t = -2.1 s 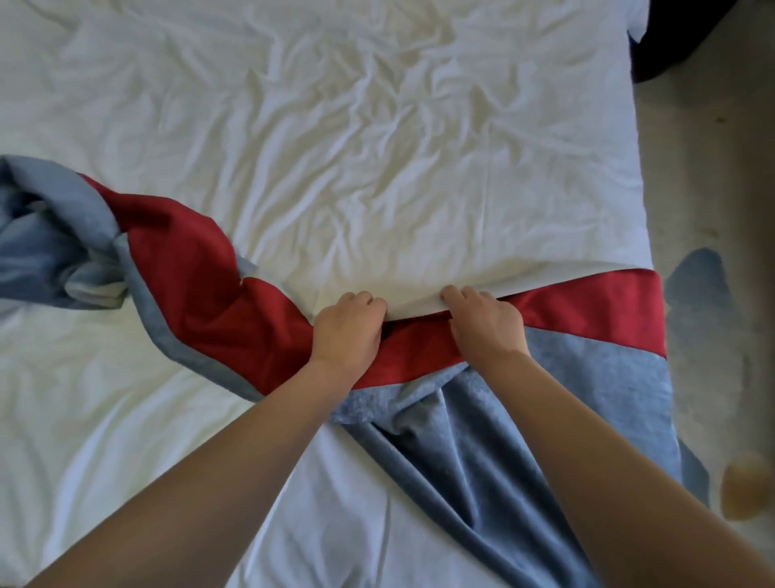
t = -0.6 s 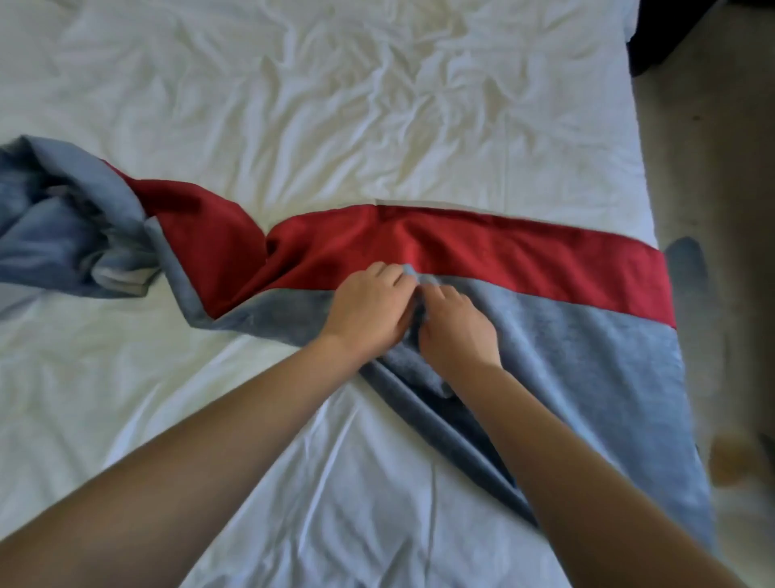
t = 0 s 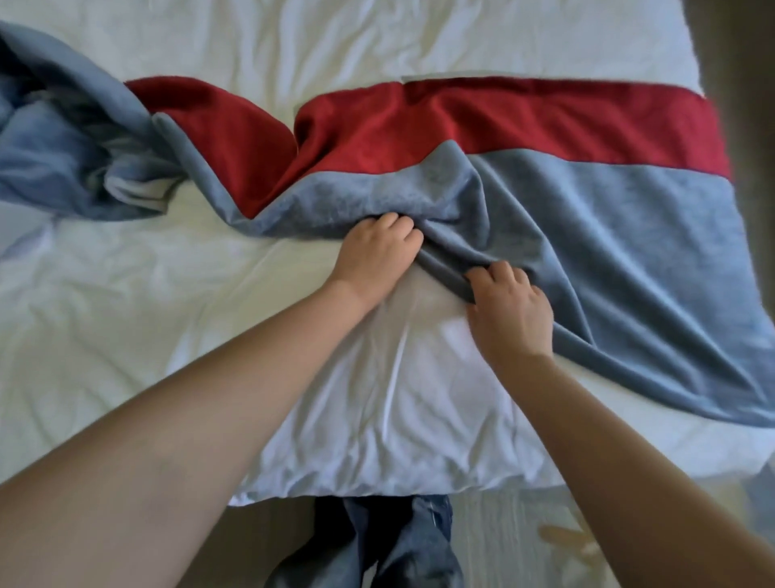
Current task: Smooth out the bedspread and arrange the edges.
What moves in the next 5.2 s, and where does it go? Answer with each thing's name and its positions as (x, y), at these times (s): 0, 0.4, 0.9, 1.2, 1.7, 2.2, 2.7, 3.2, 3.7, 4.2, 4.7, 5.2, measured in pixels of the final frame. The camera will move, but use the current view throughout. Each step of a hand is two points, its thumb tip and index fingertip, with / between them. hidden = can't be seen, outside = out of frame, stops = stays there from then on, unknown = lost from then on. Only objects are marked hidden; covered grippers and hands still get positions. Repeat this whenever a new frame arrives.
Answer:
blue and red bed runner: (339, 194) (325, 227) (322, 225) (329, 228) (341, 236) (346, 260) (337, 305) (339, 304) (314, 283) (296, 193) (334, 162) (358, 182)
left hand: (398, 252)/(398, 260) (377, 308)/(378, 320) (391, 273)/(398, 273) (419, 251)/(423, 248) (416, 304)/(414, 303) (379, 385)/(377, 379) (352, 451)/(361, 450) (320, 388)/(330, 359) (253, 303)/(261, 280) (223, 123)/(235, 124) (312, 67)/(281, 85) (360, 108)/(356, 122)
right hand: (483, 294)/(477, 279) (460, 336)/(456, 337) (486, 291)/(486, 285) (497, 285)/(489, 284) (479, 298)/(483, 295) (464, 420)/(454, 411) (463, 464)/(450, 456) (443, 405)/(441, 378) (385, 277)/(352, 223) (372, 161)/(354, 159) (374, 102)/(387, 125) (413, 139)/(413, 149)

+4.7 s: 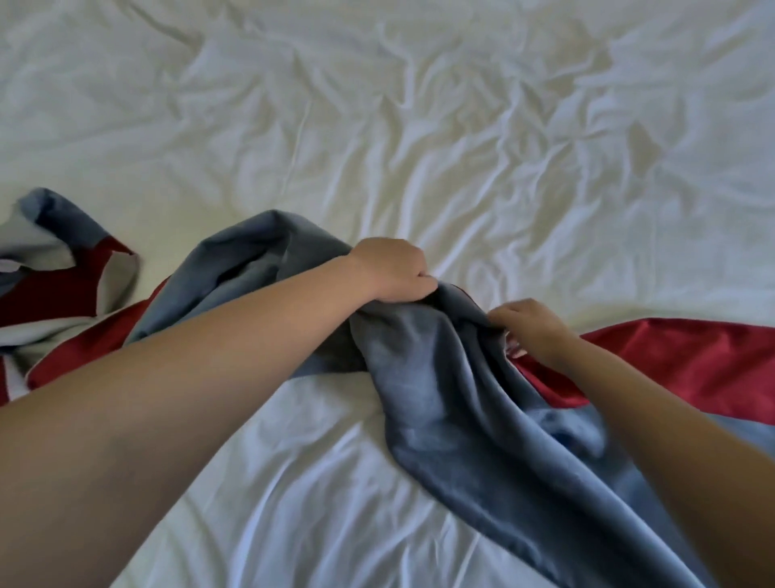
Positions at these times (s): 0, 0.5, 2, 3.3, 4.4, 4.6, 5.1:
blue and red bed runner: (436, 370) (450, 373) (471, 346) (380, 336) (367, 344) (349, 346) (359, 384)
left hand: (432, 274)/(401, 287) (466, 303)/(458, 310) (477, 219)/(456, 193) (222, 373)/(224, 375) (255, 388)/(260, 398) (206, 400)/(211, 402) (145, 514)/(165, 502)
right hand: (483, 313)/(491, 336) (510, 337)/(508, 342) (529, 233)/(539, 211) (316, 351)/(318, 346) (346, 388)/(347, 373) (315, 400)/(310, 388) (265, 499)/(255, 492)

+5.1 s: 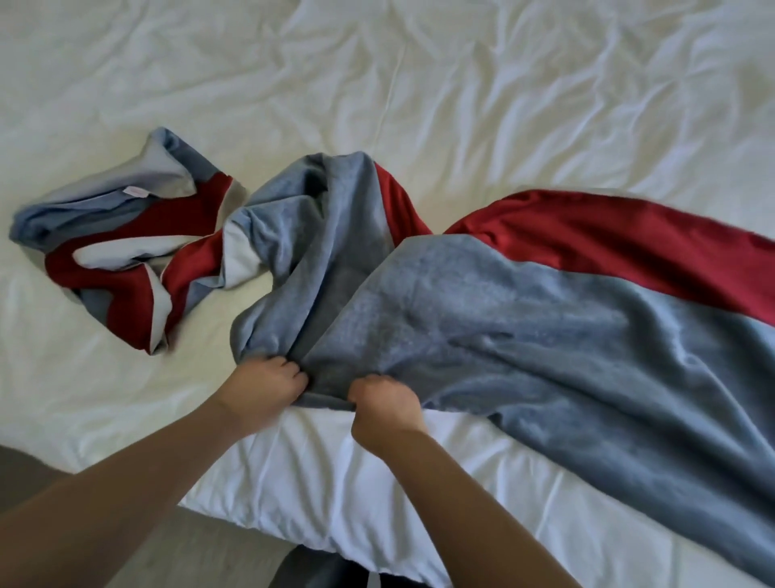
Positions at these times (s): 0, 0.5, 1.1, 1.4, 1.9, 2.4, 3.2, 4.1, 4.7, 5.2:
blue and red bed runner: (454, 309) (426, 316) (421, 305) (408, 273) (407, 285) (399, 264) (426, 266) (403, 278) (415, 248) (424, 245)
left hand: (260, 412)/(279, 401) (374, 254)/(387, 245) (379, 191)/(386, 198) (308, 119)/(312, 128) (417, 176)/(417, 172) (393, 132)/(394, 124) (425, 181)/(441, 130) (415, 411)/(417, 413) (450, 315)/(457, 308) (457, 322)/(464, 316)
right hand: (367, 406)/(356, 401) (450, 254)/(429, 246) (460, 214)/(456, 214) (486, 178)/(480, 177) (435, 200)/(436, 189) (446, 143)/(447, 139) (474, 185)/(482, 151) (492, 425)/(491, 412) (511, 381)/(527, 362) (517, 355)/(520, 352)

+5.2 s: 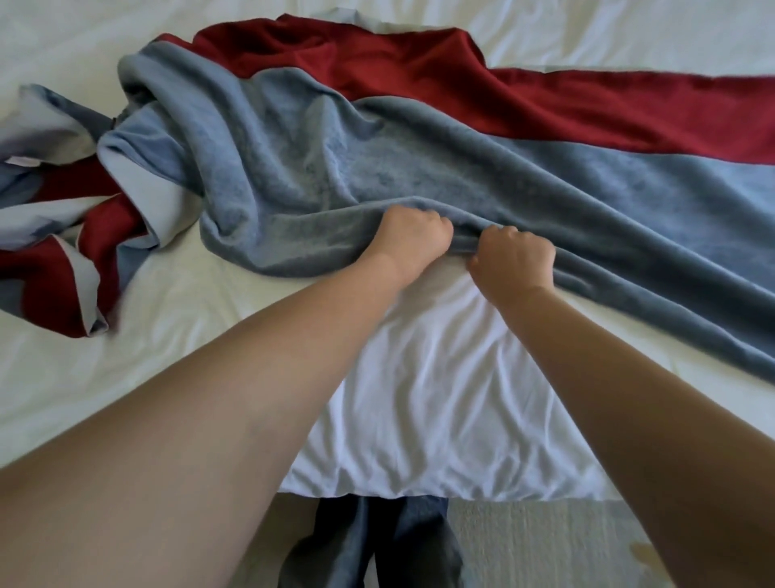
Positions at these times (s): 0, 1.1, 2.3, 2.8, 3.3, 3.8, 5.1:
blue and red bed runner: (369, 152) (377, 237) (445, 270) (391, 269) (350, 259) (320, 251) (216, 179)
left hand: (423, 227)/(428, 221) (406, 419)/(425, 426) (489, 455)/(507, 454) (336, 359)/(346, 344) (247, 384)/(242, 393) (150, 289)/(169, 252) (4, 175)/(22, 143)
right hand: (490, 249)/(493, 247) (559, 427)/(548, 413) (691, 492)/(676, 472) (392, 404)/(382, 387) (333, 434)/(324, 423) (175, 314)/(185, 292) (87, 197)/(74, 196)

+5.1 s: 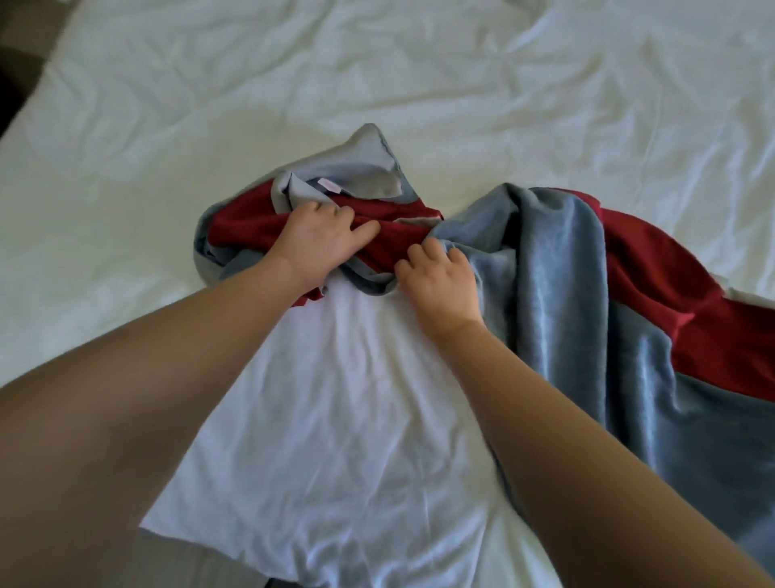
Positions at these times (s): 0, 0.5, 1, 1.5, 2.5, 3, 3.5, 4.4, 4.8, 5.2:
blue and red bed runner: (630, 364) (546, 323) (559, 347) (530, 335) (468, 443) (472, 444) (483, 423) (474, 368) (474, 343) (449, 318)
left hand: (336, 242)/(366, 217) (265, 143)/(302, 115) (341, 283)/(349, 272) (330, 342)/(323, 330) (230, 466)/(233, 472) (253, 490)/(248, 488) (375, 281)/(397, 264) (353, 201)/(356, 192) (364, 148)/(372, 139) (289, 152)/(278, 113)
right hand: (420, 295)/(417, 295) (358, 228)/(350, 218) (410, 330)/(411, 315) (393, 368)/(387, 360) (379, 543)/(371, 524) (352, 534)/(355, 530) (461, 328)/(454, 308) (485, 251)/(482, 223) (509, 198)/(508, 196) (444, 186)/(438, 163)

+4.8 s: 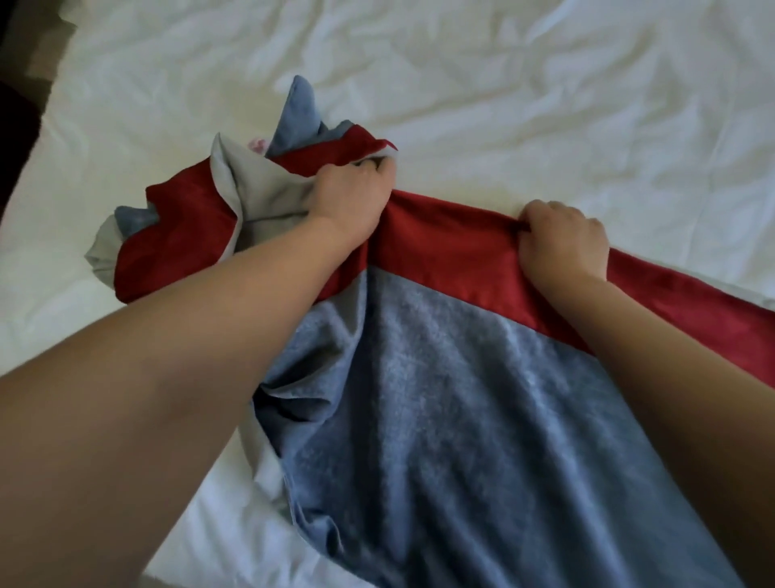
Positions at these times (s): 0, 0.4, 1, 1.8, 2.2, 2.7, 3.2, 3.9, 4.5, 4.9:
blue and red bed runner: (496, 400) (465, 379) (307, 364) (176, 350) (165, 352) (165, 375) (227, 360) (194, 374) (456, 451) (424, 476)
left hand: (361, 184)/(371, 169) (279, 197)/(264, 155) (137, 232)/(138, 217) outside outside outside outside (60, 288)/(18, 262) (396, 436)/(376, 387) (228, 326)/(226, 316)
right hand: (535, 226)/(533, 221) (455, 223)/(447, 194) (235, 197)/(222, 171) (50, 211)/(45, 176) outside/(5, 246) (43, 244)/(50, 241) (201, 176)/(203, 143) (87, 198)/(86, 206) (494, 335)/(463, 325) (319, 233)/(327, 223)

